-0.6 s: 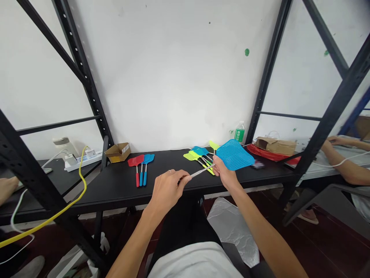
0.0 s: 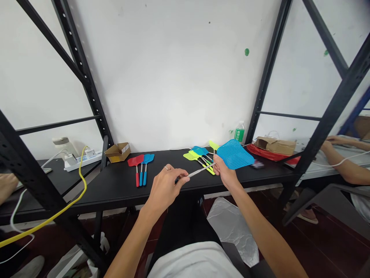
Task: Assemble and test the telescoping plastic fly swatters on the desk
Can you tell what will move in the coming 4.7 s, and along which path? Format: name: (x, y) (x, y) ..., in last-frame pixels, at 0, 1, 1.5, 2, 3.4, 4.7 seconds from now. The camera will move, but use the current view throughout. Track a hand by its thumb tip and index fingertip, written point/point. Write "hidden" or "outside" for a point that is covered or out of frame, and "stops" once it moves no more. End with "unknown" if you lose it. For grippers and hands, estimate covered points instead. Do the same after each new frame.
blue telescoping fly swatter: (229, 157) (232, 157) (233, 156) (233, 156) (236, 155) (237, 156)
left hand: (187, 177)/(188, 177) (185, 178)/(184, 175) (187, 179)/(183, 175) (185, 178)/(182, 175) (185, 177)/(182, 174) (182, 175)/(179, 176)
right hand: (214, 156)/(220, 166) (216, 154)/(223, 165) (218, 153)/(224, 164) (216, 154)/(223, 165) (220, 152)/(227, 163) (220, 152)/(227, 163)

